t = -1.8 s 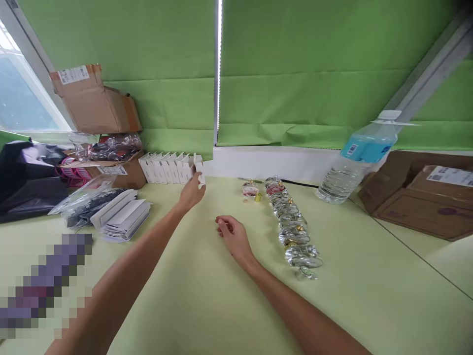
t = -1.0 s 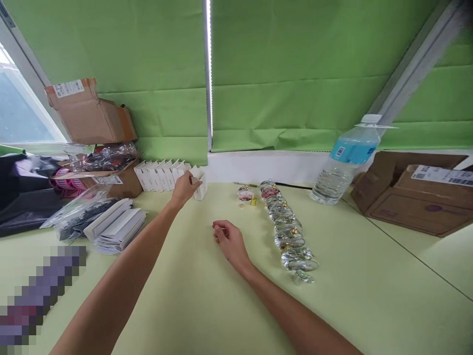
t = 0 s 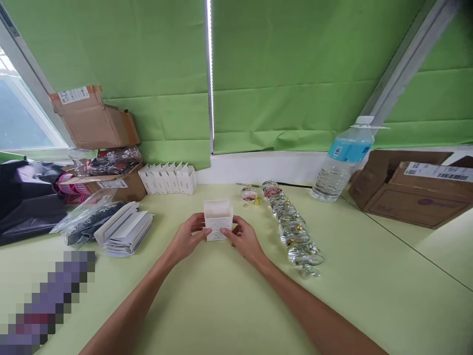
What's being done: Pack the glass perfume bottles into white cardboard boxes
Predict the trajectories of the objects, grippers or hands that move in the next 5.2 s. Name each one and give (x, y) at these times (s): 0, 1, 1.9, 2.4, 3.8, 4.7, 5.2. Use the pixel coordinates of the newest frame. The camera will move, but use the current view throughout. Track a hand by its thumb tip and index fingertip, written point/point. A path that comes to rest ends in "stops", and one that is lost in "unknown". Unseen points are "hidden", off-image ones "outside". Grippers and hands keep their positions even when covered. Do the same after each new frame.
white folded cardboard insert: hidden hidden hidden hidden (136, 222) (136, 229) (124, 224)
left hand: (212, 229)/(211, 218) (176, 211)/(175, 207) (125, 230)/(127, 223) (114, 227)/(117, 221) (134, 232)/(127, 218) (132, 227)/(131, 224) (117, 221)/(118, 217)
right hand: (224, 229)/(225, 220) (222, 241)/(224, 240) (206, 263)/(202, 264) stops

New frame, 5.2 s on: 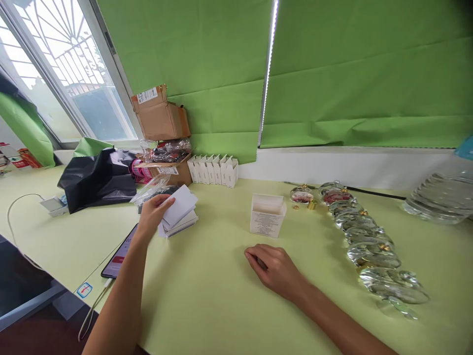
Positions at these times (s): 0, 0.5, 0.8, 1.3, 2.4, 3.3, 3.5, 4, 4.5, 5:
white printed cardboard box: (267, 216) (267, 216) (267, 216) (267, 216) (267, 216) (267, 216) (267, 216) (271, 225) stops
white folded cardboard insert: (179, 205) (171, 197) (175, 199) (251, 212) (269, 208) (299, 182) (284, 186) (279, 192) (276, 194) (275, 198)
left hand: (175, 201)/(174, 198) (163, 195)/(165, 192) (168, 194)/(174, 189) (239, 208)/(242, 202) (255, 211)/(255, 201) (258, 218)/(258, 205) (265, 223)/(263, 203) (262, 218)/(259, 205) (262, 220)/(254, 209) (262, 221)/(260, 214)
right hand: (251, 258)/(246, 257) (252, 258)/(246, 257) (251, 258)/(246, 256) (275, 232)/(261, 222) (294, 216)/(277, 208) (313, 195)/(304, 192) (297, 199)/(291, 192) (290, 201)/(286, 195) (288, 206)/(283, 198) (288, 206)/(282, 199)

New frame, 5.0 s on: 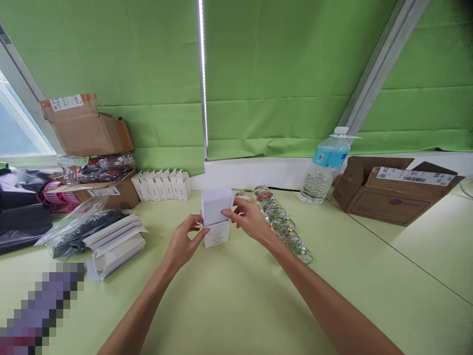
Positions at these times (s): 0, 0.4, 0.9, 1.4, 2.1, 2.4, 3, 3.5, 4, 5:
white printed cardboard box: (217, 234) (217, 234) (217, 233) (215, 232) (214, 229) (216, 228) (211, 224) (204, 218) stops
white folded cardboard insert: (216, 206) (215, 209) (214, 214) (212, 219) (215, 219) (216, 219) hidden hidden hidden hidden
round glass perfume bottle: (242, 199) (242, 199) (242, 199) (242, 199) (242, 199) (242, 199) (242, 199) (241, 200) (238, 196) (220, 240)
left hand: (207, 229)/(206, 223) (208, 229)/(204, 219) (208, 229)/(202, 214) (207, 229)/(207, 214) (205, 231)/(212, 226) (206, 232)/(210, 225) (207, 237)/(206, 225) (199, 232)/(199, 221) (198, 231)/(199, 222) (221, 248)/(216, 232)
right hand: (225, 212)/(222, 206) (225, 211)/(222, 205) (225, 210)/(221, 201) (220, 225)/(213, 212) unknown

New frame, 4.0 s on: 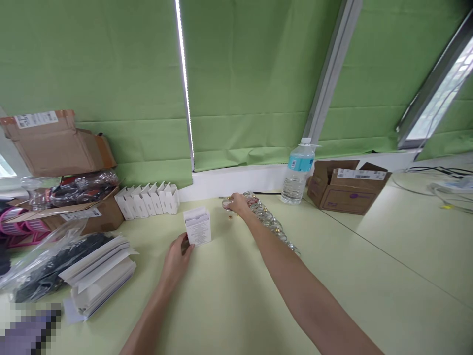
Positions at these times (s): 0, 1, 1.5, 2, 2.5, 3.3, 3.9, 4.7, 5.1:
round glass perfume bottle: (228, 204) (216, 249) stops
small gold spray nozzle: (230, 217) hidden hidden hidden (213, 223) (212, 238) stops
left hand: (193, 244)/(192, 234) (218, 258)/(211, 242) (215, 256)/(212, 247) stops
right hand: (227, 204)/(231, 200) (221, 251)/(217, 243) (236, 213)/(232, 208) unknown

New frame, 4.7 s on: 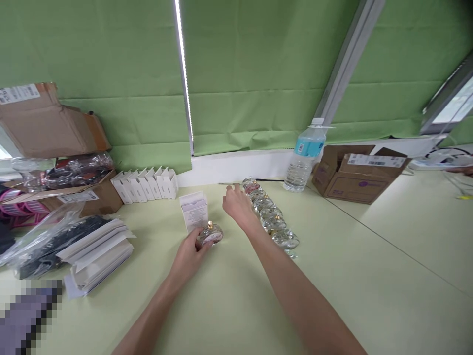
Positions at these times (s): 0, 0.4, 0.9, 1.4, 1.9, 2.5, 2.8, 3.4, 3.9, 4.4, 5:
white printed cardboard box: (194, 211) (194, 211) (194, 211) (194, 211) (194, 211) (194, 211) (194, 211) (194, 213) (208, 223) stops
round glass perfume bottle: (211, 235) (211, 234) (210, 235) (210, 235) (210, 237) (209, 234) (209, 235) (213, 214) (204, 207) (205, 208) (205, 214)
gold perfume cap: hidden hidden (232, 197) (210, 215) (208, 222) (210, 226) (209, 224) (220, 202) (215, 199) (213, 200) (210, 208)
left hand: (211, 242)/(209, 233) (211, 241)/(209, 234) (211, 242)/(209, 232) (211, 243)/(209, 234) (210, 243)/(209, 235) (211, 242)/(209, 234) (201, 233)/(196, 226) (191, 218)/(188, 205) (200, 226)/(203, 221) (199, 225)/(200, 215) (199, 226)/(197, 217)
right hand: (228, 196)/(229, 193) (242, 204)/(238, 200) (234, 201)/(233, 197) (212, 220)/(210, 217) (216, 224)/(212, 224) (214, 243)/(214, 233) (214, 243)/(214, 236) (215, 222)/(223, 219) (209, 214)/(209, 205) (212, 214)/(211, 206) (211, 219)/(217, 219)

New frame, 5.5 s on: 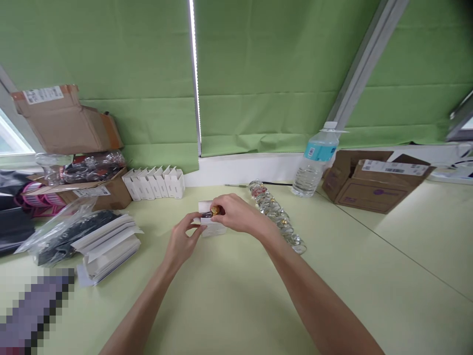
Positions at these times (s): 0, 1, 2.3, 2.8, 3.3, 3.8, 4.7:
left hand: (205, 226)/(205, 215) (205, 226)/(200, 209) (205, 220)/(207, 213) (206, 211)/(203, 208) (207, 213)/(208, 207) stops
right hand: (216, 218)/(221, 219) (216, 214)/(219, 223) (224, 203)/(224, 208) (223, 207)/(225, 207) (222, 212)/(216, 205) (224, 208)/(218, 212) (222, 211)/(215, 207)

